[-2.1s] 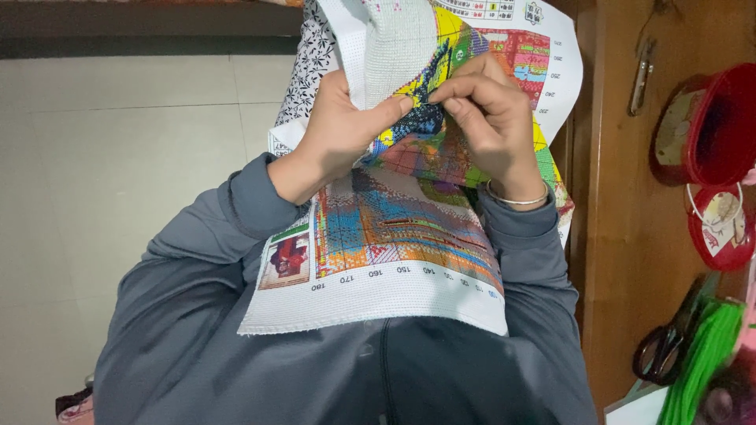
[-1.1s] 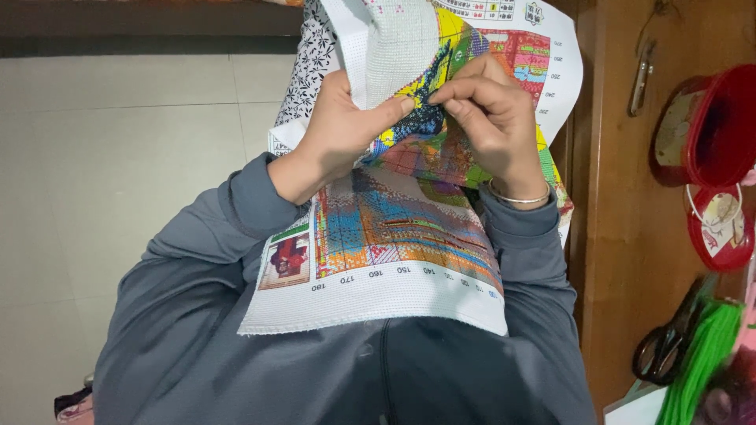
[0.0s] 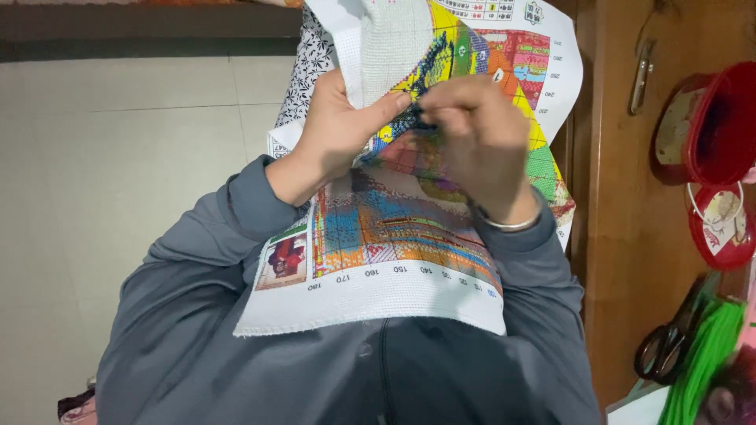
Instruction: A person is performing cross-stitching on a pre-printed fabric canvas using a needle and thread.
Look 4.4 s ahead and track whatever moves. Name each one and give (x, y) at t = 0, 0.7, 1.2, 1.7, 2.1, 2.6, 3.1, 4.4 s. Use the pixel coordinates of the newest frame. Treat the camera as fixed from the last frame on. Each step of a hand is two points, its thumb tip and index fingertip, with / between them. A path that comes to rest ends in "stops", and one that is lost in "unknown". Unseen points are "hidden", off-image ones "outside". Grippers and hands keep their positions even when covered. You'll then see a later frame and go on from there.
needle with dark thread: (419, 109) (540, 122) (487, 94) (423, 104) (424, 104) (424, 101) (421, 101) (419, 113)
right hand: (437, 102)/(433, 101) (626, 146)/(639, 134) (523, 91)/(523, 87) (438, 115)/(434, 102) (440, 118)/(432, 103) (442, 106)/(436, 99) (444, 102)/(430, 101) (435, 113)/(435, 115)

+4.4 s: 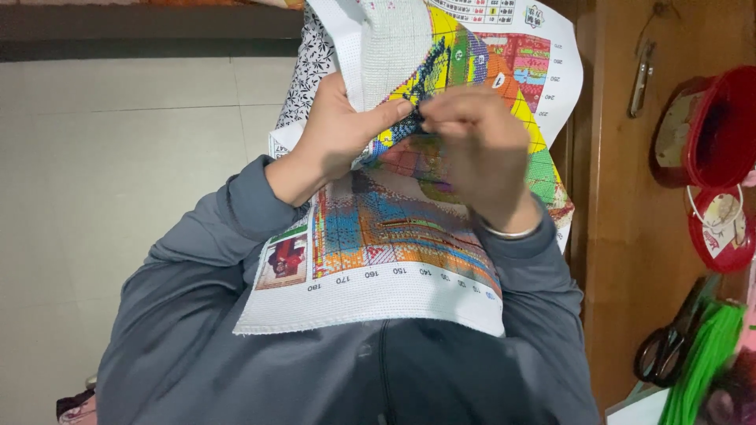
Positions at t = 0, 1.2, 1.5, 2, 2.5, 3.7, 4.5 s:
right hand: (435, 114)/(436, 116) (444, 116)/(436, 105) (441, 116)/(432, 103) stops

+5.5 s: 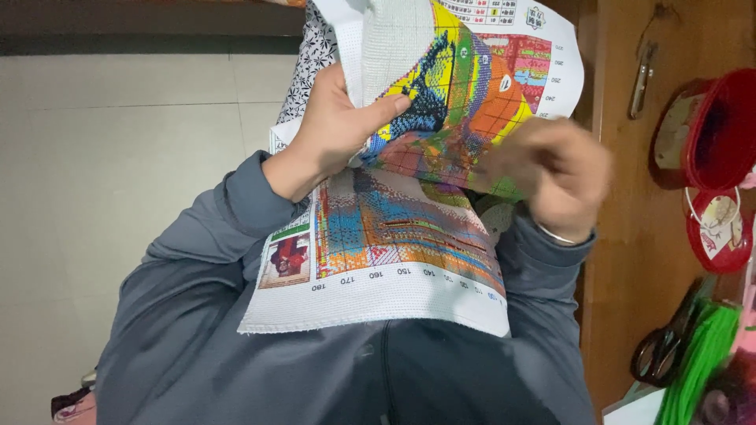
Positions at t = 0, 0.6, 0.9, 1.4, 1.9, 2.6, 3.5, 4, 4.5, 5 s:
needle with dark thread: (475, 169) (425, 99) (425, 100) (425, 99) (432, 99) (431, 98) (493, 99) (534, 100) (487, 75) (474, 120)
right hand: (514, 155)/(510, 154) (442, 111)/(434, 97) (443, 112)/(435, 99) (440, 115)/(433, 98) (445, 95)/(444, 89) (442, 93)/(438, 96) (402, 119)/(412, 119) (592, 97)/(598, 93) (530, 56)/(534, 48) (517, 96)/(525, 93)

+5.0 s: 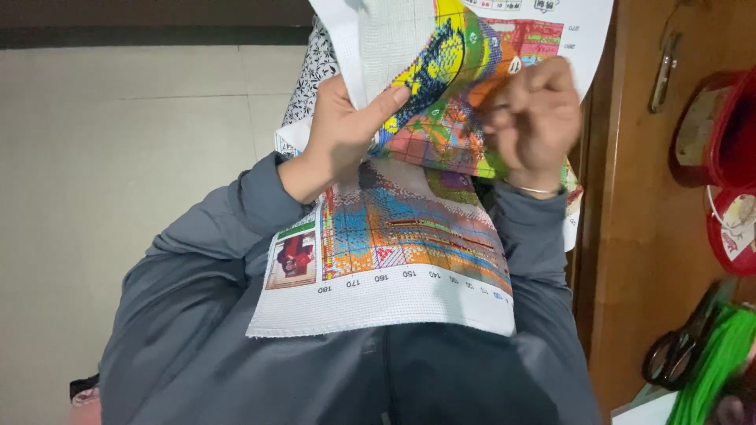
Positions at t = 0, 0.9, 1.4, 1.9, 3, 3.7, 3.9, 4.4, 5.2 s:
needle with dark thread: (482, 116) (424, 100) (428, 95) (428, 97) (431, 99) (431, 108) (431, 111) (508, 158) (431, 197)
right hand: (528, 90)/(535, 87) (439, 109)/(434, 98) (447, 109)/(438, 94) (446, 112)/(438, 97) (446, 100)/(439, 98) (410, 110)/(414, 100) (451, 100)/(451, 96) (557, 171)/(562, 189) (470, 205)/(481, 216)

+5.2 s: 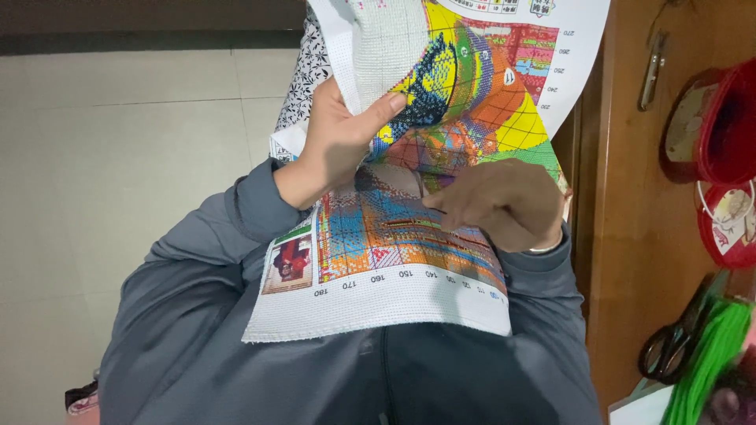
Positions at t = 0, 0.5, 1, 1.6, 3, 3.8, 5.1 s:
needle with dark thread: (425, 198) (428, 113) (423, 104) (420, 103) (420, 119) (418, 114) hidden
right hand: (465, 206)/(475, 217) (437, 119)/(436, 109) (438, 119)/(429, 105) (436, 120)/(428, 106) (425, 135)/(431, 123) (421, 124)/(425, 117) (429, 105)/(438, 103)

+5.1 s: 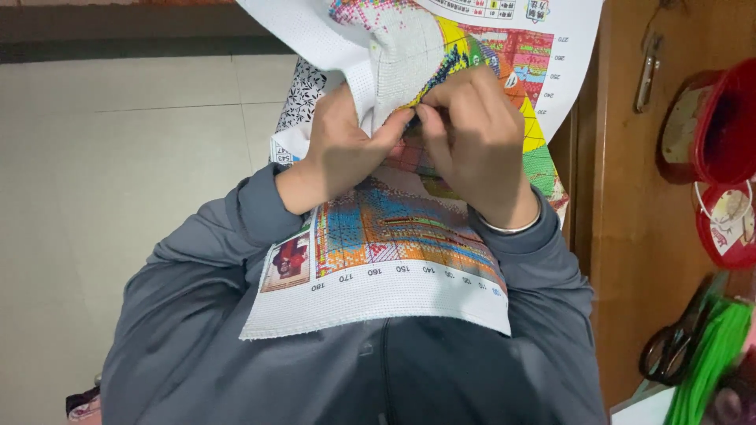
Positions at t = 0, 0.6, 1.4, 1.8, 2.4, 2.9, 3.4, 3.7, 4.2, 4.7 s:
needle with dark thread: hidden (479, 66) (428, 111) (419, 99) stops
left hand: (401, 114)/(392, 92) (398, 105)/(401, 73) (393, 106)/(397, 78) (394, 106)/(398, 80) (395, 107)/(399, 82) (396, 109)/(400, 82) (398, 110)/(400, 84) (397, 109)/(398, 81) (396, 111)/(398, 86) (395, 112)/(398, 88)
right hand: (421, 107)/(430, 105) (523, 47)/(526, 36) (449, 107)/(443, 101) (436, 111)/(429, 98) (436, 109)/(432, 98) (438, 103)/(429, 96) stops

